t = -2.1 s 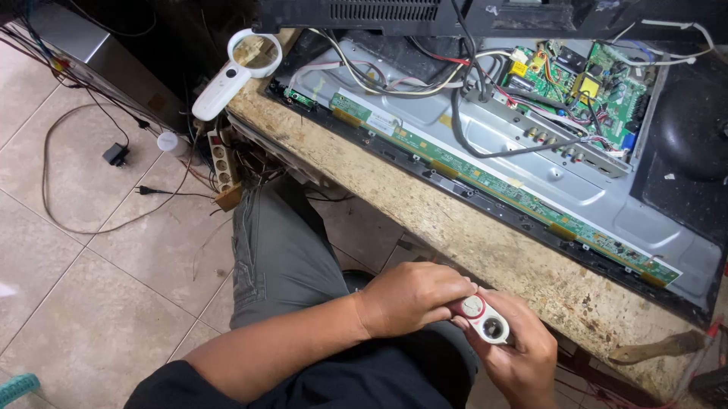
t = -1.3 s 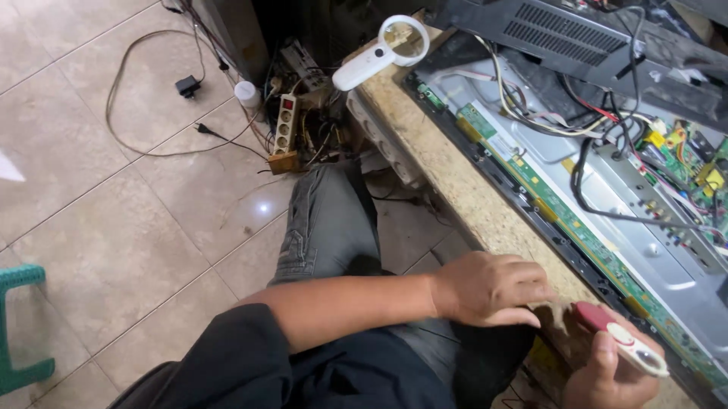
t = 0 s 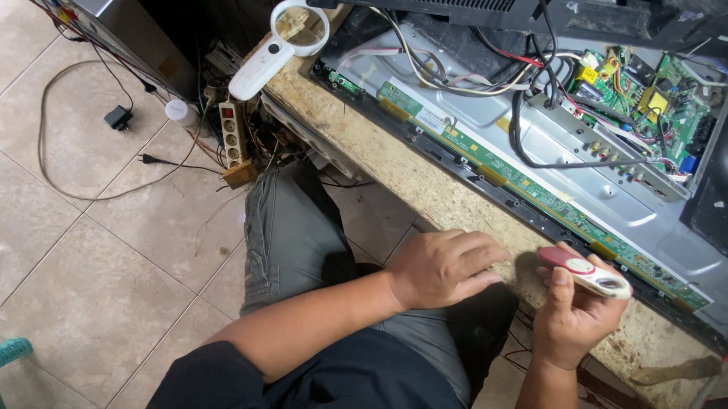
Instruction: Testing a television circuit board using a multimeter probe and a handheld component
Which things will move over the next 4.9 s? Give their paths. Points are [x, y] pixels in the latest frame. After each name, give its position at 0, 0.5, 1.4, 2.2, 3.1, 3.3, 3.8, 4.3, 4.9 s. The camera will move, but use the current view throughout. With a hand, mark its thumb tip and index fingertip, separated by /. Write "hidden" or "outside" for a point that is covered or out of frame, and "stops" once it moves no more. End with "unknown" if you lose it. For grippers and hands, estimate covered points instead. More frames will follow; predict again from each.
red and white folding loupe: [582, 269] [474, 258] [384, 115] [369, 91] [349, 107] [329, 103] [367, 110] [376, 102] [372, 103]
red and gray multimeter probe: hidden hidden hidden hidden outside outside [723, 401] [648, 343] [534, 255]
left hand: [502, 276]/[509, 254] [449, 268]/[451, 245] [383, 125]/[375, 97] [366, 102]/[361, 74] [354, 113]/[341, 89] [331, 112]/[314, 120] [371, 117]/[360, 93] [375, 111]/[369, 82] [370, 111]/[368, 83]
right hand: [563, 273]/[595, 262] [458, 264]/[476, 261] [559, 263]/[560, 300] [558, 262]/[560, 303] [551, 251]/[556, 287] [559, 261]/[562, 292] outside outside [498, 322]/[503, 288]

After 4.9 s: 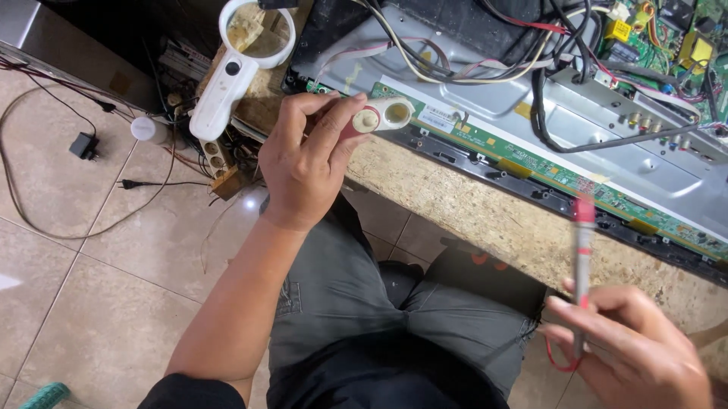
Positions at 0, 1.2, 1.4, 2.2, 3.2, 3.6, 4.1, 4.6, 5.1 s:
red and white folding loupe: [370, 119] [378, 100] [373, 101] [383, 116] [385, 112] [383, 112] stops
red and gray multimeter probe: [582, 261] [497, 166] [486, 164] [467, 157] [468, 156] [464, 156] [462, 159] stops
left hand: [368, 129]/[360, 96] [379, 116]/[369, 76] [375, 114]/[364, 79] [376, 126]/[378, 93] [389, 126]/[376, 89] [385, 124]/[373, 87] [384, 130]/[374, 93] [383, 123]/[370, 90] [383, 123]/[369, 92]
right hand: [548, 334]/[550, 299] [473, 185]/[488, 177] [468, 188]/[476, 172] [461, 181]/[462, 165] stops

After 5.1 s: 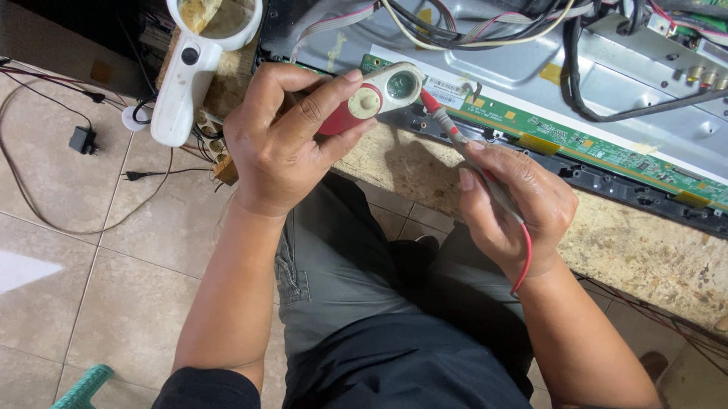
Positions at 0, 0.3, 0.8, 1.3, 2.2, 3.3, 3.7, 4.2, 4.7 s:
red and white folding loupe: [369, 100] [368, 99] [368, 96] [368, 91] [535, 152] [550, 152] [551, 154] stops
red and gray multimeter probe: [465, 148] [466, 149] [472, 174] [566, 212] [605, 226] [597, 224] stops
left hand: [374, 107]/[351, 73] [373, 107]/[349, 70] [373, 104]/[352, 70] [377, 101]/[354, 71] [515, 162]/[548, 134] [528, 157]/[565, 133] [529, 162]/[565, 137] stops
right hand: [467, 172]/[474, 155] [468, 174]/[474, 156] [479, 200]/[481, 182] [566, 237]/[575, 223] [598, 245]/[613, 229] [592, 243]/[605, 228] stops

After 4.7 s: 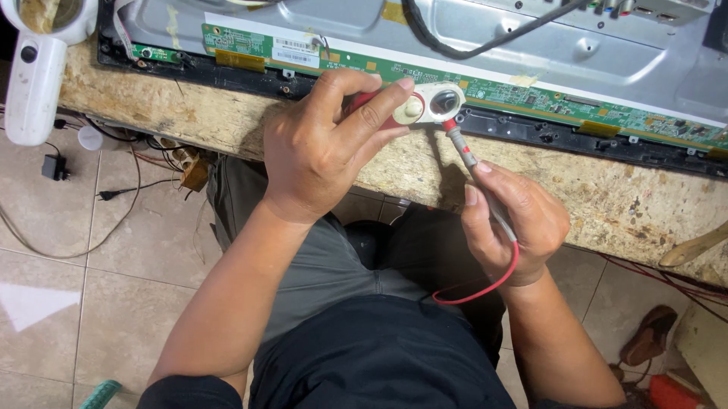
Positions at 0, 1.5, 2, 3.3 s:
red and white folding loupe: [411, 107] [411, 108] [415, 106] [576, 220]
red and gray multimeter probe: [475, 169] [493, 186] [701, 203] outside
left hand: [406, 115]/[404, 79] [412, 124]/[408, 82] [420, 124]/[405, 85] [562, 231]/[578, 202]
right hand: [474, 189]/[481, 171] [496, 209]/[501, 196] [698, 234]/[711, 216] outside

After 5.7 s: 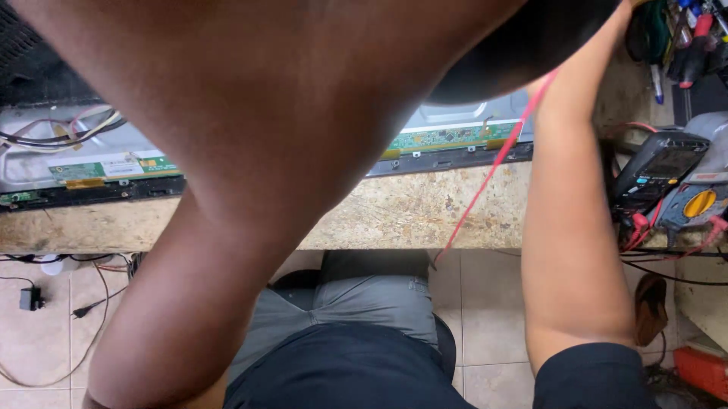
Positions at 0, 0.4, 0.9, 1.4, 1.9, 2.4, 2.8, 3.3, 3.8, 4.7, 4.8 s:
red and white folding loupe: hidden hidden [400, 172] [409, 160] [419, 164] [300, 174] hidden hidden outside [381, 181] [398, 183]
red and gray multimeter probe: hidden [535, 143] [495, 162] [493, 164] [494, 168] [569, 82] outside hidden hidden [530, 136] [517, 159]
black desk lamp: [523, 45] [420, 49] [420, 49] [420, 49] [420, 49] [420, 49] outside outside outside [448, 27] [448, 27]
left hand: [58, 56]/[45, 69] [109, 71]/[149, 137] [404, 186]/[393, 153] [403, 177]/[400, 138] [412, 182]/[407, 149] [318, 216]/[317, 170] unknown
right hand: outside [537, 172]/[530, 140] [498, 177]/[502, 165] [490, 173]/[497, 158] [493, 174]/[495, 164] [526, 87]/[544, 58] outside outside outside [533, 165]/[547, 142] [511, 173]/[526, 163]

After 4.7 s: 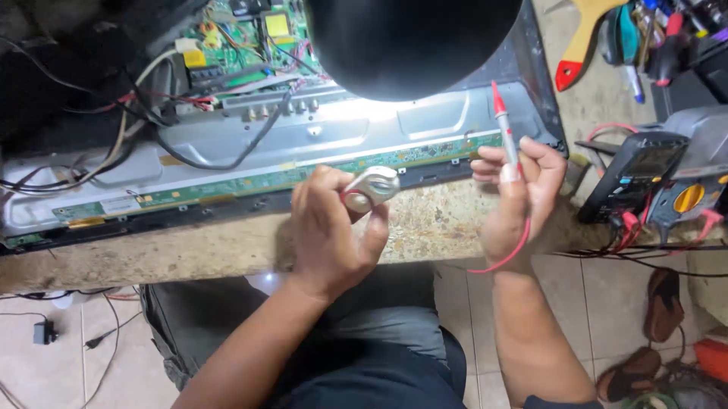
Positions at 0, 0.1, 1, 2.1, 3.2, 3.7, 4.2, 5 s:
red and white folding loupe: [364, 193] [383, 194] [353, 160] [324, 170] [277, 183] [353, 183] [355, 185] [361, 186]
red and gray multimeter probe: [507, 139] [498, 161] [481, 169] [506, 163] [508, 161] [505, 160] stops
left hand: [385, 207]/[350, 186] [397, 207]/[369, 187] [366, 164]/[336, 150] [339, 176]/[307, 165] [297, 190]/[263, 181] [354, 191]/[341, 176] [353, 195]/[343, 178] [362, 194]/[349, 180]
right hand: [512, 166]/[526, 143] [493, 176]/[508, 165] [489, 177]/[493, 167] [517, 175]/[518, 165] [520, 176]/[522, 165] [518, 175]/[521, 165] stops

